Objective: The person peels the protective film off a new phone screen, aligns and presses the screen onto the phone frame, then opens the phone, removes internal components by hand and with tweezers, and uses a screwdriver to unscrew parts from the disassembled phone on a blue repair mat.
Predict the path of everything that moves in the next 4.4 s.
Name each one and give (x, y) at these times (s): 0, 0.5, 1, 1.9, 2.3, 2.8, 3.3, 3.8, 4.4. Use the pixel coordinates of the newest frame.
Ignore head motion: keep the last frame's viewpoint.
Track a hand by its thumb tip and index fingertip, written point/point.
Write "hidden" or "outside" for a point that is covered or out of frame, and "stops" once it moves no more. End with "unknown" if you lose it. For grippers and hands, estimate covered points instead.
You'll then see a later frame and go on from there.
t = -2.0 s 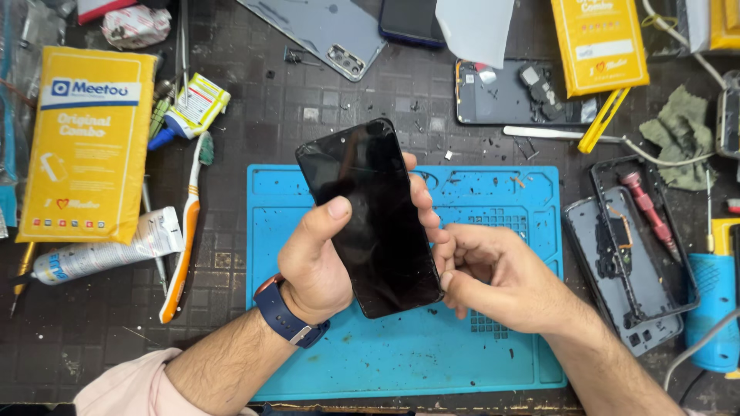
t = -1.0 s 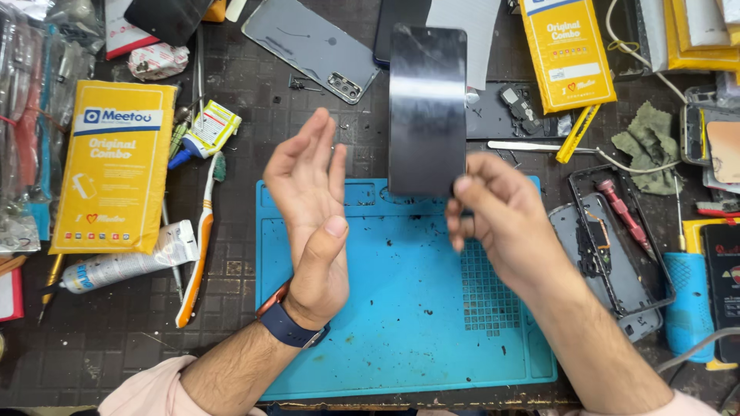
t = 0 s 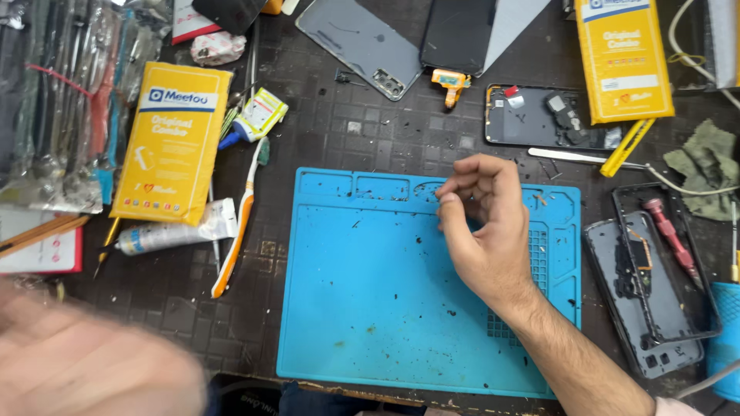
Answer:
backless phone with Meetoo film on its screen: hidden hidden hidden hidden (343, 266) (484, 242) (546, 190) (477, 194) (450, 208)
left hand: (19, 326)/outside (83, 338)/(60, 340) (77, 368)/(62, 363) (83, 337)/(80, 311) (334, 268)/(384, 211) (476, 213)/(524, 196) (455, 168)/(428, 208) (469, 180)/(476, 164) (462, 189)/(468, 181)
right hand: (448, 195)/(461, 166) (445, 216)/(457, 193) (435, 216)/(438, 197) (459, 201)/(468, 186) (458, 244)/(472, 245) (495, 246)/(501, 235) (541, 201)/(549, 171) (487, 190)/(477, 173) (459, 220)/(461, 199)

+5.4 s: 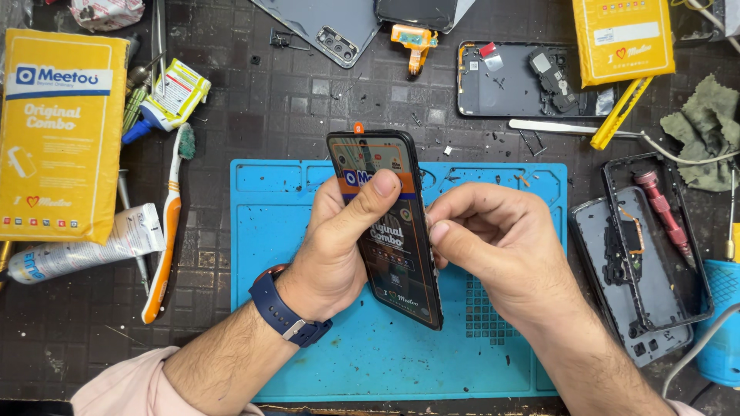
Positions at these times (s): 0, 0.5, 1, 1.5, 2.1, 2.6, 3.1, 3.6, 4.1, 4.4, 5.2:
backless phone with Meetoo film on its screen: (387, 228) (388, 228) (388, 225) (387, 224) (387, 223) (386, 224) (386, 223) (383, 223) (387, 219) (392, 212) (398, 210)
left hand: (382, 174)/(410, 194) (387, 179)/(409, 191) (387, 176)/(411, 191) (386, 176)/(408, 193) (388, 175)/(410, 192) (384, 176)/(410, 196) (386, 176)/(412, 196) (383, 177)/(409, 200) (391, 173)/(417, 190) (400, 181)/(417, 178) (415, 201)/(409, 167)
right hand: (436, 229)/(431, 221) (434, 230)/(433, 222) (437, 229)/(434, 222) (437, 229)/(434, 222) (438, 228)/(434, 221) (437, 228)/(434, 223) (436, 227)/(433, 222) (433, 228)/(430, 223) (441, 221)/(435, 219) (447, 211)/(440, 211) (452, 201)/(440, 210)

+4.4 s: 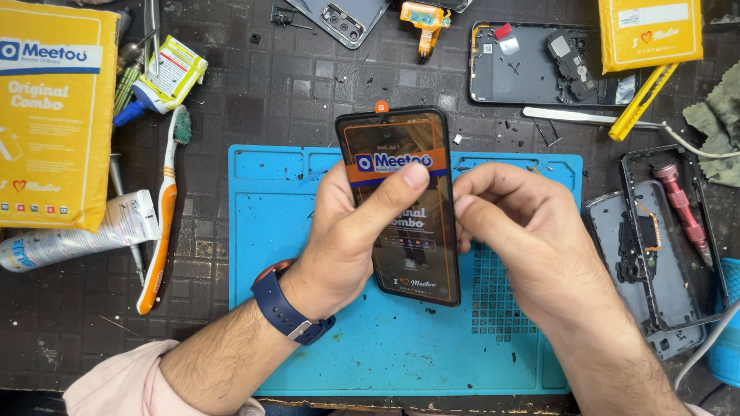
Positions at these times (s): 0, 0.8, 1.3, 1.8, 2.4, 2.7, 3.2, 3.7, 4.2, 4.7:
backless phone with Meetoo film on its screen: (400, 206) (407, 204) (404, 207) (399, 215) (395, 248) (395, 248) (395, 245) stops
left hand: (411, 172)/(429, 169) (426, 194)/(419, 157) (412, 189)/(414, 155) (408, 188)/(419, 163) (396, 204)/(421, 188) (388, 197)/(417, 193) (388, 190)/(412, 187) (392, 190)/(418, 185) stops
right hand: (460, 206)/(451, 205) (465, 194)/(451, 204) (468, 192)/(450, 201) (465, 198)/(452, 210) (450, 258)/(446, 258) (447, 265)/(443, 262) (445, 257)/(441, 257) (444, 256)/(445, 259) (446, 253)/(445, 253) (444, 251)/(442, 251)

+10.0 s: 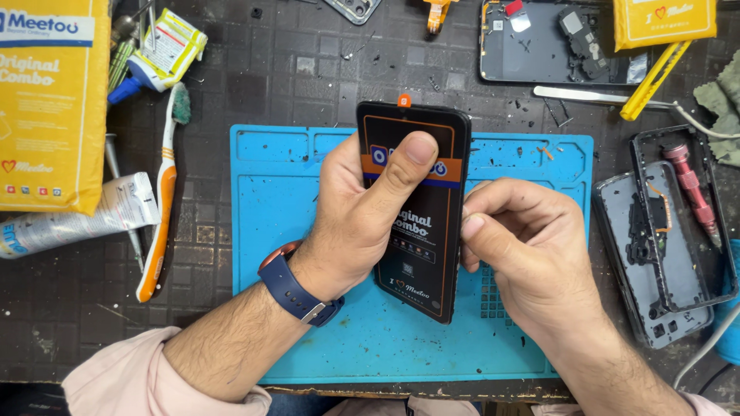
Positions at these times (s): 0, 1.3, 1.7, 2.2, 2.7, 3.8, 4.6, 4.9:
backless phone with Meetoo film on its screen: (413, 210) (419, 207) (433, 197) (431, 200) (415, 191) (440, 186) (458, 190) (458, 189)
left hand: (416, 150)/(438, 152) (423, 145)/(437, 148) (382, 132)/(438, 123) (376, 130)/(440, 133) (331, 118)/(419, 120) (354, 114)/(461, 131) (437, 177)/(469, 131) (431, 192)/(464, 133)
right hand: (470, 222)/(465, 224) (490, 218)/(469, 215) (437, 264)/(466, 191) (473, 199)/(464, 193) (439, 270)/(448, 183) (440, 261)/(442, 160) (491, 227)/(450, 172) (478, 247)/(451, 169)

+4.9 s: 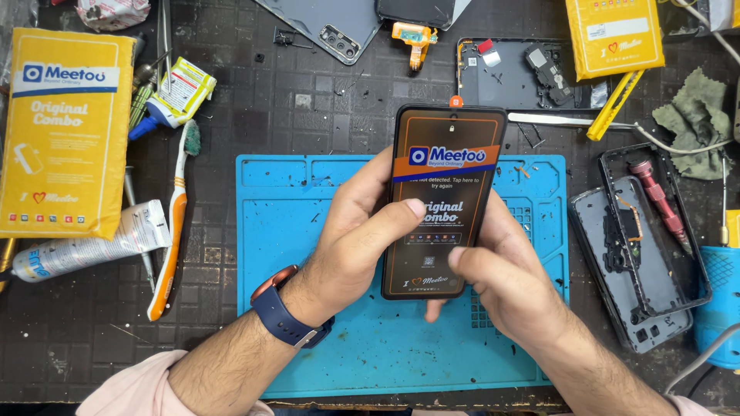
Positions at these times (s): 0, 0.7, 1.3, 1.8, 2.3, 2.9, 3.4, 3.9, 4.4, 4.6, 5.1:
backless phone with Meetoo film on its screen: (439, 202) (442, 197) (443, 195) (441, 194) (439, 195) (436, 194) (435, 192) (429, 188) (395, 194) (387, 202) (367, 224)
left hand: (413, 204)/(441, 153) (407, 222)/(435, 145) (400, 235)/(441, 139) (414, 235)/(431, 140) (413, 237)/(430, 138) (411, 238)/(431, 140) (409, 238)/(427, 138) (423, 210)/(418, 134) (436, 206)/(379, 123) (411, 204)/(372, 131) (344, 178)/(403, 145)
right hand: (460, 254)/(434, 185) (448, 234)/(438, 181) (461, 224)/(440, 180) (453, 241)/(443, 174) (445, 251)/(443, 172) (448, 252)/(445, 173) (445, 251)/(446, 173) (446, 249)/(447, 192) (422, 270)/(435, 210) (414, 289)/(424, 218) (628, 292)/(647, 284)

